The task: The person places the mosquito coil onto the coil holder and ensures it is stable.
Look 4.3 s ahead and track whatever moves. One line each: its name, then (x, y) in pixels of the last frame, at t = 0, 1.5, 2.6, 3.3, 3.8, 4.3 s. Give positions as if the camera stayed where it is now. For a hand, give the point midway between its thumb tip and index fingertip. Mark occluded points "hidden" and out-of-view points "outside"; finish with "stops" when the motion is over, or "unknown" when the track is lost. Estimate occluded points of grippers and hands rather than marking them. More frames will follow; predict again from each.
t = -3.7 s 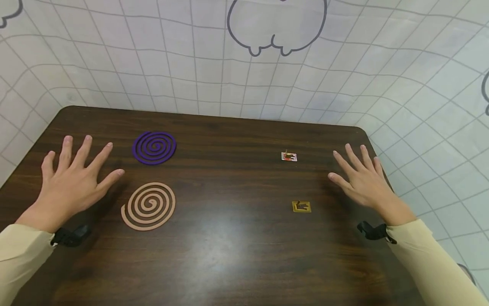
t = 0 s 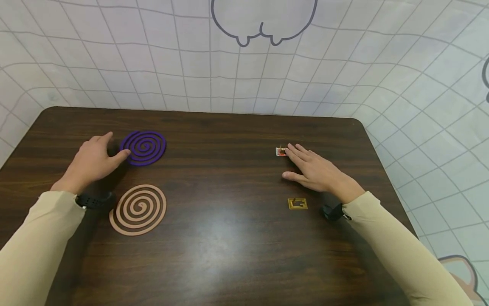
left hand: (126, 142) (134, 138) (131, 139) (135, 141) (139, 141) (143, 142)

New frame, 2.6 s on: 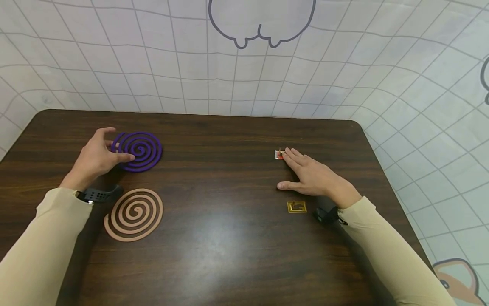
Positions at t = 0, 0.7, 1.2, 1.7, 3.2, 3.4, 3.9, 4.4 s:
purple mosquito coil: (138, 151) (141, 150) (141, 151) (143, 150) (140, 147) (140, 144) (143, 143) (146, 140)
left hand: (127, 142) (131, 145) (135, 145) (139, 145) (140, 143) (141, 141) (145, 141) (148, 138)

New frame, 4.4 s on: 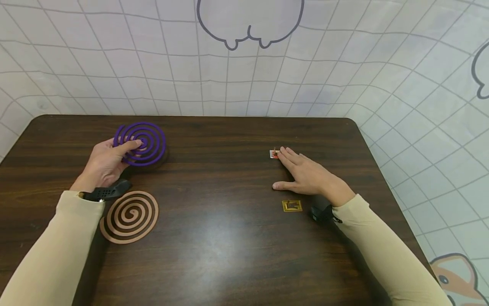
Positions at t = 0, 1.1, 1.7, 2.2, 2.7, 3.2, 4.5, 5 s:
purple mosquito coil: (141, 144) (155, 141) (162, 140) (168, 139) (176, 139) (186, 141) (210, 146) (218, 147)
left hand: (143, 141) (157, 138) (165, 137) (171, 136) (179, 136) (189, 138) (211, 143) (217, 144)

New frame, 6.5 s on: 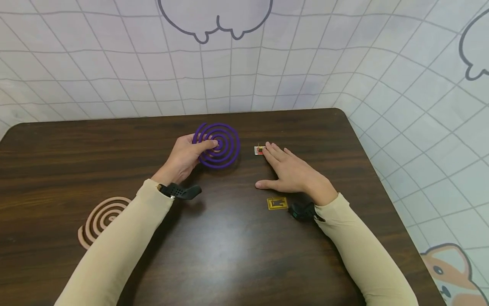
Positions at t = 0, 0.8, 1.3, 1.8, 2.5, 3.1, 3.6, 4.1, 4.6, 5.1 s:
purple mosquito coil: (217, 145) (227, 144) (233, 143) (239, 142) (246, 142) (249, 142) (252, 143) (254, 143) stops
left hand: (216, 142) (226, 140) (231, 139) (238, 137) (246, 138) (249, 137) (252, 139) (255, 138) stops

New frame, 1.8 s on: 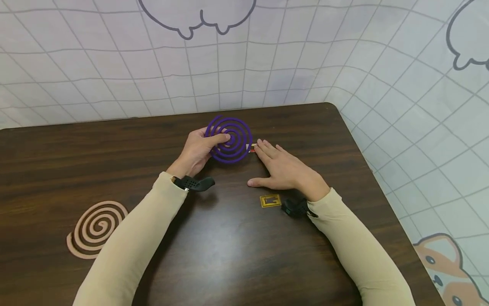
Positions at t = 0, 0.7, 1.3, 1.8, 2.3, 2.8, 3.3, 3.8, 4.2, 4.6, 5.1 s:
purple mosquito coil: (229, 139) (237, 140) (240, 140) (242, 140) (245, 141) stops
left hand: (228, 135) (236, 135) (240, 135) (242, 136) (246, 135) (247, 137) stops

